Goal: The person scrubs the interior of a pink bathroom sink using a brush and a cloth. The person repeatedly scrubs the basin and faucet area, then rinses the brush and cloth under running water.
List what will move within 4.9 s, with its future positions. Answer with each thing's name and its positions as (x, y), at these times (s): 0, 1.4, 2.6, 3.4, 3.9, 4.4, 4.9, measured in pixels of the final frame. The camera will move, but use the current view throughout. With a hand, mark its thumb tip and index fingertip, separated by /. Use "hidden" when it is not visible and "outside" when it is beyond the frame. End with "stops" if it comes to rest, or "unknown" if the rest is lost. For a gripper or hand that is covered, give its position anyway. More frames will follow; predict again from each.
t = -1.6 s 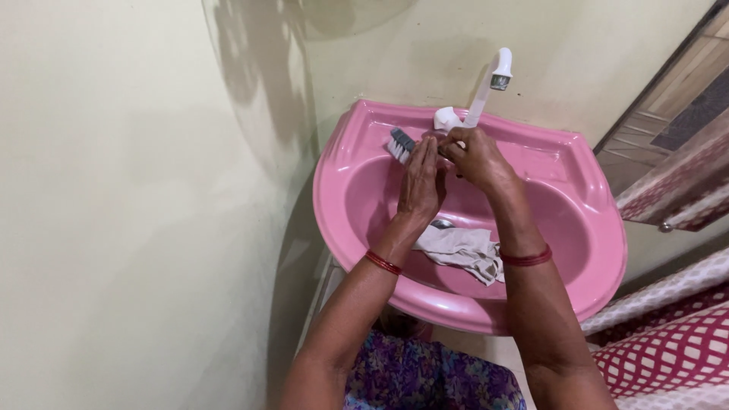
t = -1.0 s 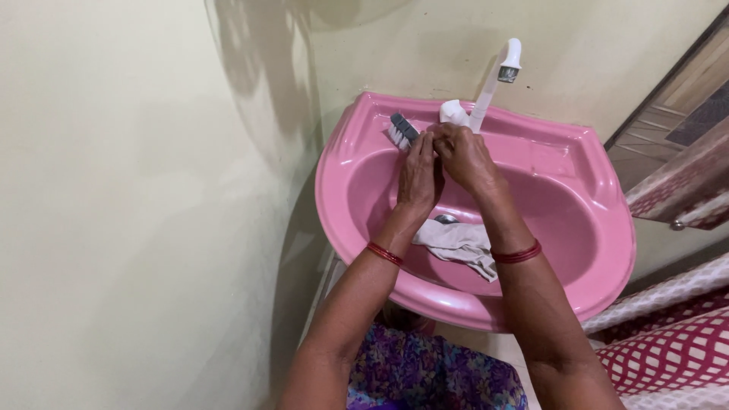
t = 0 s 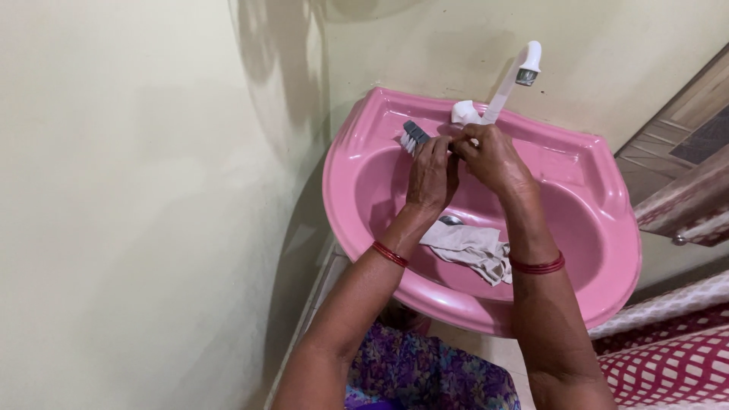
grey scrub brush with white bristles: (416, 137) (399, 128) (394, 130) (391, 129) (392, 128) (392, 133) (399, 136)
left hand: (452, 157)/(447, 138) (440, 157)/(436, 138) (438, 154)/(432, 137) (437, 154)/(432, 137) (440, 157)/(431, 138) (438, 155)/(434, 143) (443, 156)/(442, 142)
right hand: (451, 141)/(444, 132) (444, 139)/(440, 134) (437, 137)/(435, 131) (436, 141)/(434, 140) (440, 138)/(435, 137) (445, 143)/(441, 134) (452, 144)/(447, 135)

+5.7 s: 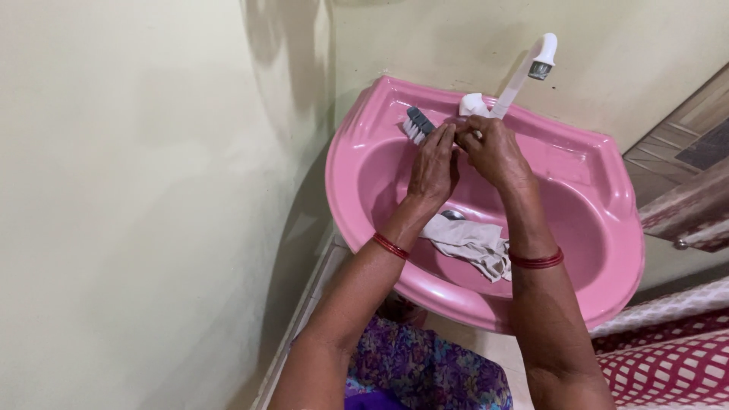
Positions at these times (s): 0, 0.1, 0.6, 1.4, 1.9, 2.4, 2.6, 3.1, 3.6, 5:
grey scrub brush with white bristles: (420, 124) (419, 119) (415, 111) (414, 113) (429, 116) (450, 120) (444, 120) (453, 120) (447, 117) (416, 115)
left hand: (448, 151)/(447, 124) (448, 152)/(444, 121) (445, 155)/(440, 124) (440, 153)/(438, 122) (449, 153)/(451, 123) (462, 159)/(466, 130) (462, 158)/(463, 127) (466, 163)/(467, 129) (466, 165)/(465, 128) (441, 153)/(441, 122)
right hand: (457, 136)/(452, 128) (458, 133)/(453, 128) (455, 127)/(453, 119) (451, 126)/(450, 118) (460, 129)/(460, 129) (474, 128)/(474, 134) (469, 132)/(473, 135) (478, 131)/(480, 135) (478, 129)/(478, 131) (453, 131)/(450, 126)

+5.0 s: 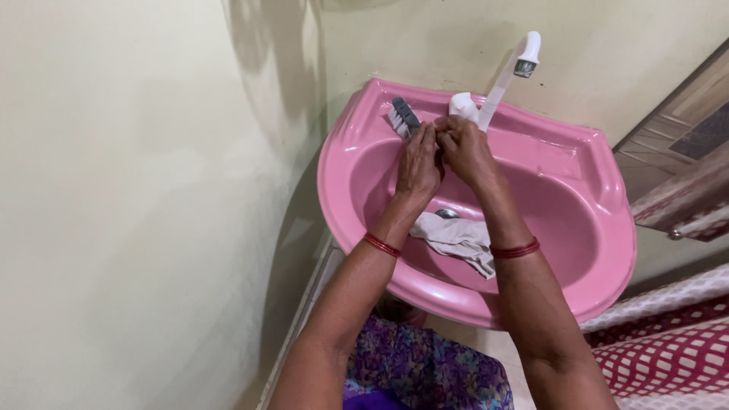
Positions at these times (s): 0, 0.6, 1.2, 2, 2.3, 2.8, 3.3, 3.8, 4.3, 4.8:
grey scrub brush with white bristles: (404, 116) (400, 125) (387, 123) (384, 125) (390, 126) (390, 123) (398, 127) (403, 126) (401, 117) (409, 116)

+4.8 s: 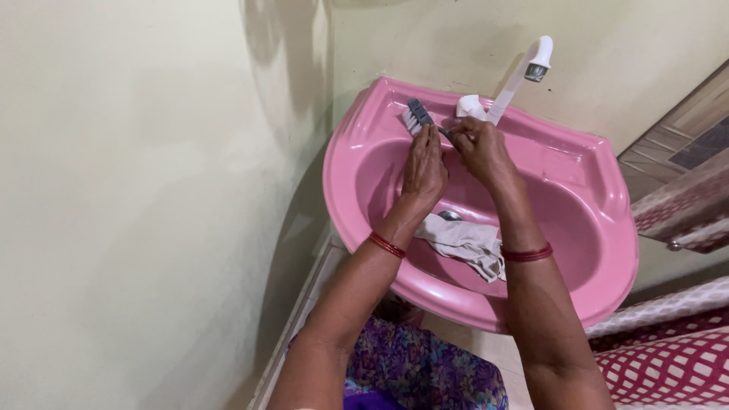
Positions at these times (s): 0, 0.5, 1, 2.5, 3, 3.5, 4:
grey scrub brush with white bristles: (419, 116) (422, 124) (430, 112) (451, 122) (455, 125) (444, 121) (443, 123)
left hand: (435, 154)/(432, 125) (437, 154)/(442, 123) (446, 152)/(444, 123) (466, 164)/(468, 129) (466, 170)/(470, 130) (464, 166)/(461, 129) (466, 165)/(459, 127)
right hand: (452, 135)/(449, 130) (457, 137)/(457, 138) (460, 126)/(458, 126) (479, 131)/(486, 139) (478, 132)/(486, 139) (472, 133)/(477, 137) (474, 134)/(479, 141)

